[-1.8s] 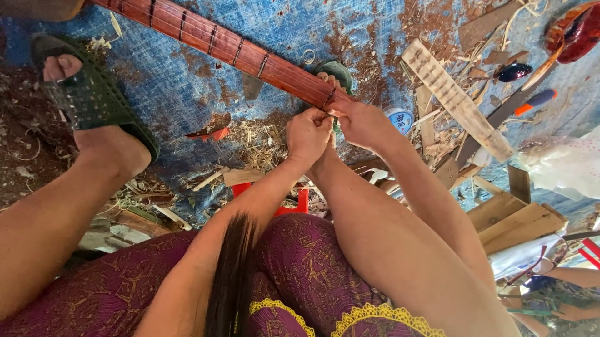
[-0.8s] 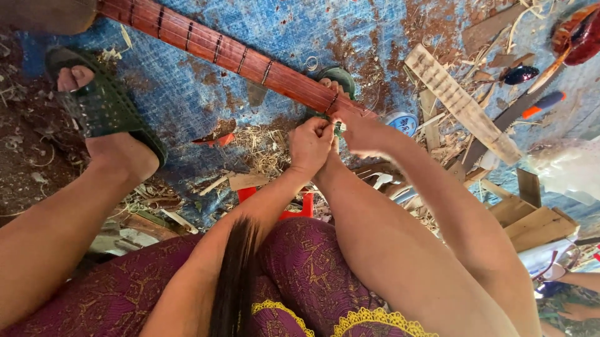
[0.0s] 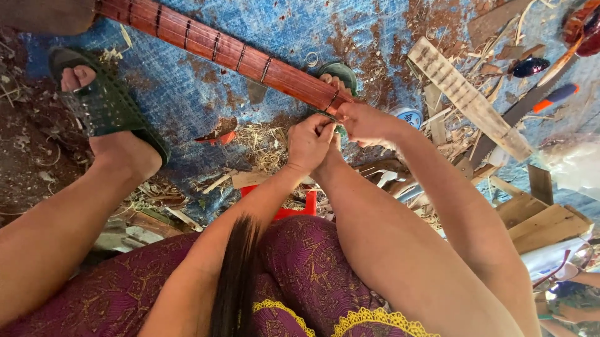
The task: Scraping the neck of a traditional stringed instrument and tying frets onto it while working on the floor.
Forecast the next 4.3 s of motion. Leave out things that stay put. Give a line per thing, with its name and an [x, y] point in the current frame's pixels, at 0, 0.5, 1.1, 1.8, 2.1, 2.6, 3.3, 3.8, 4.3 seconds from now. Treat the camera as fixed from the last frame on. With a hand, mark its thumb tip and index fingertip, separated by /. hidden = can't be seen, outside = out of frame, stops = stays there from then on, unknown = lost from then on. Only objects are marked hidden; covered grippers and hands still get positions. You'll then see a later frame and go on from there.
wooden stringed instrument with reddish neck: [216, 47] [212, 39] [208, 44] [211, 36] [210, 38] [209, 36] [205, 35] [206, 28] [210, 28]
left hand: [334, 127]/[333, 124] [335, 125]/[333, 122] [332, 113]/[327, 119] [341, 109]/[335, 114] [336, 110]/[331, 110] [334, 104]/[327, 85] [337, 104]/[325, 84] [339, 96]/[359, 75] [342, 92]/[360, 78]
right hand: [346, 117]/[338, 117] [345, 122]/[347, 119] [343, 123]/[342, 118] [355, 105]/[354, 107] [359, 107]/[358, 112] [364, 111]/[361, 108] [400, 126]/[396, 119] [403, 121]/[397, 120] [401, 109]/[403, 110]

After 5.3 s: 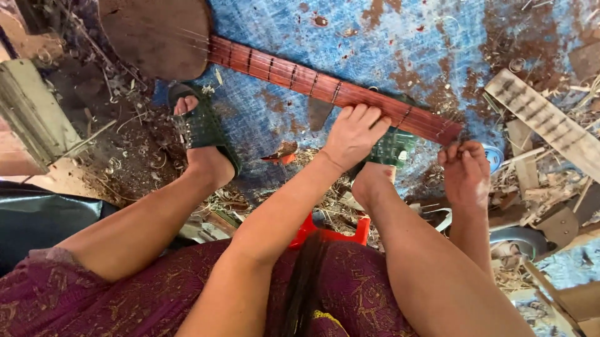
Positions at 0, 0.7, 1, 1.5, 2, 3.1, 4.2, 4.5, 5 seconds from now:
left hand: [386, 120]/[386, 118] [422, 133]/[415, 136] [425, 134]/[422, 136] [419, 142]/[426, 133] [415, 136]/[437, 119] [425, 119]/[423, 120] [412, 149]/[427, 152] [419, 154]/[427, 160] [421, 164]/[423, 158]
right hand: [467, 151]/[464, 147] [451, 154]/[454, 149] [456, 155]/[457, 150] [478, 151]/[481, 150] [445, 155]/[459, 141] [460, 144]/[452, 144] [413, 170]/[413, 170] [427, 173]/[423, 173] [442, 170]/[439, 174]

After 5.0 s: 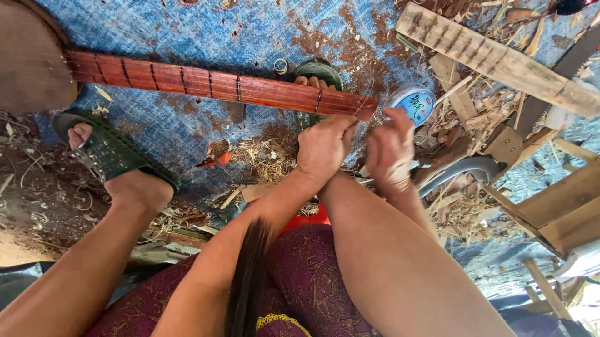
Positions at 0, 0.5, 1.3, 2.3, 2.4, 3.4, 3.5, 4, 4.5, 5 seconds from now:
wooden stringed instrument with reddish neck: [184, 81] [184, 81] [178, 74] [173, 73] [173, 73] [172, 77] [172, 76] [176, 77] [172, 74] [171, 74]
left hand: [353, 128]/[354, 121] [345, 129]/[346, 118] [329, 112]/[328, 110] [324, 108]/[324, 108] [324, 108]/[325, 108] [323, 107]/[323, 114] [322, 108]/[323, 114] [322, 109]/[323, 115] [323, 107]/[323, 112] [325, 106]/[324, 110]
right hand: [372, 130]/[370, 136] [366, 126]/[367, 125] [346, 100]/[342, 104] [332, 113]/[339, 110] [332, 112]/[339, 109] [340, 102]/[335, 107] [340, 102]/[335, 106] [338, 101]/[335, 105] [337, 111]/[333, 109] [344, 106]/[334, 105]

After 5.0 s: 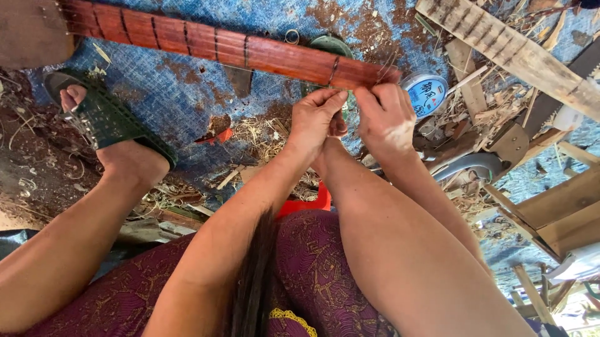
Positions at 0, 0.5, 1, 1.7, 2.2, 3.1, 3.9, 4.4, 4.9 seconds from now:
wooden stringed instrument with reddish neck: [187, 39] [199, 38] [204, 43] [201, 38] [204, 43] [203, 42] [197, 43] stops
left hand: [341, 94]/[340, 98] [348, 92]/[350, 97] [374, 96]/[385, 54] [376, 96]/[387, 57] [375, 116]/[383, 106] [348, 85]/[352, 90] [348, 96]/[350, 96] stops
right hand: [363, 94]/[353, 92] [429, 104]/[417, 112] [430, 103]/[420, 108] [437, 84]/[432, 90] [389, 114]/[380, 115] [362, 93]/[349, 92] [364, 97]/[360, 89] [364, 93]/[365, 88] [364, 90]/[366, 90]

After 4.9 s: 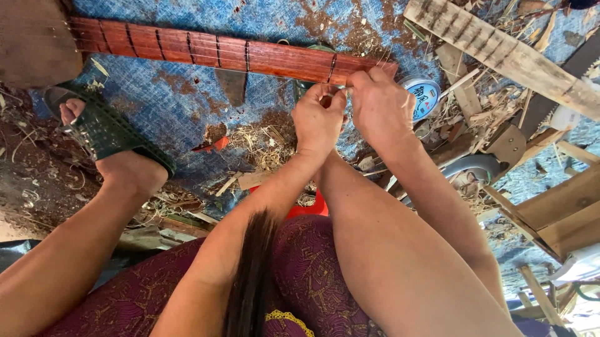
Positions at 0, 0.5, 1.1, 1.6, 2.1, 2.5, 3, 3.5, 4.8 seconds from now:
wooden stringed instrument with reddish neck: [190, 48] [194, 47] [190, 49] [190, 48] [190, 47] [191, 39] [191, 41] [193, 35] [189, 43]
left hand: [343, 92]/[340, 92] [345, 88]/[348, 85] [338, 87]/[337, 90] [344, 87]/[339, 87] [338, 90]/[340, 88] [354, 78]/[371, 39] [348, 72]/[369, 43] [344, 88]/[361, 45] [350, 91]/[352, 92]
right hand: [355, 89]/[357, 88] [356, 93]/[356, 90] [369, 89]/[365, 84] [351, 83]/[357, 92] [406, 86]/[398, 88] [412, 94]/[406, 94] [413, 73]/[414, 74] [410, 93]/[406, 89] [364, 79]/[364, 77]

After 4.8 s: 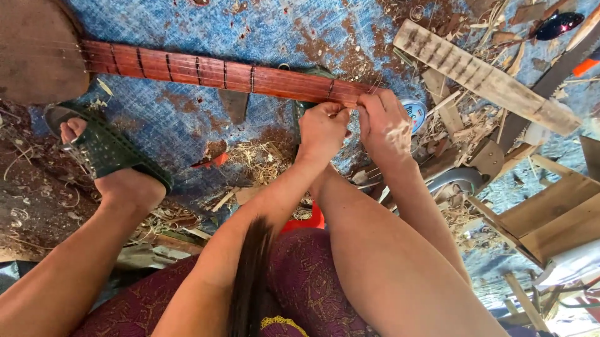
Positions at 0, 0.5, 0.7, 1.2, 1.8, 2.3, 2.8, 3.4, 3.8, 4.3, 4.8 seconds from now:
left hand: [345, 112]/[347, 113] [354, 120]/[355, 123] [363, 111]/[364, 112] [339, 108]/[340, 111] [336, 105]/[338, 103] stops
right hand: [358, 103]/[358, 100] [360, 101]/[359, 103] [370, 100]/[369, 100] [351, 96]/[351, 97] [350, 105]/[347, 101] [349, 102]/[347, 99] [349, 96]/[348, 98] [346, 96]/[343, 98] [346, 106]/[342, 105] [344, 114]/[342, 106] [347, 104]/[345, 104]

